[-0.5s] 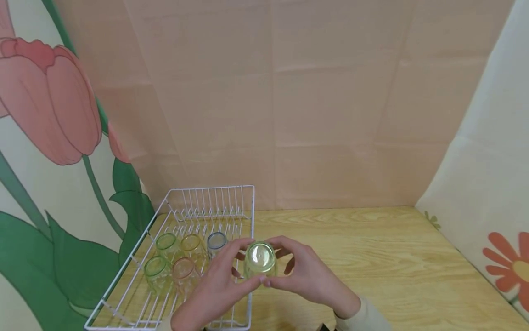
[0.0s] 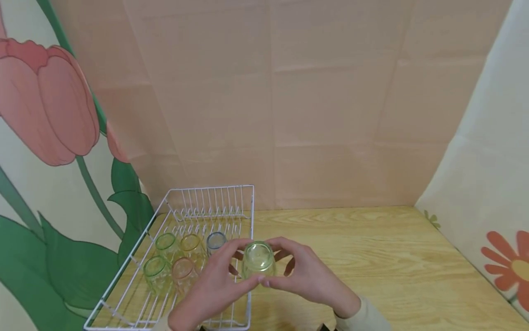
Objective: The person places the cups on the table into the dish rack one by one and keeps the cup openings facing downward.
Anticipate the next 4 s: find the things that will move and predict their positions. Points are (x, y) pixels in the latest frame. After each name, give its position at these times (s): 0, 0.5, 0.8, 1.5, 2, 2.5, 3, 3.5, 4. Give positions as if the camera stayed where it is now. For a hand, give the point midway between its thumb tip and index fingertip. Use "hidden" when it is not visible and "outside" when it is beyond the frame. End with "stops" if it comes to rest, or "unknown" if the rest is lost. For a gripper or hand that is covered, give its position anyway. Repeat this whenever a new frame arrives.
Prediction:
green transparent cup: (259, 261) (258, 262) (253, 263) (244, 258) (233, 254) (222, 253) (216, 263) (214, 268) (215, 273)
left hand: (274, 260) (273, 261) (269, 260) (258, 253) (246, 250) (233, 251) (229, 260) (225, 265) (225, 267)

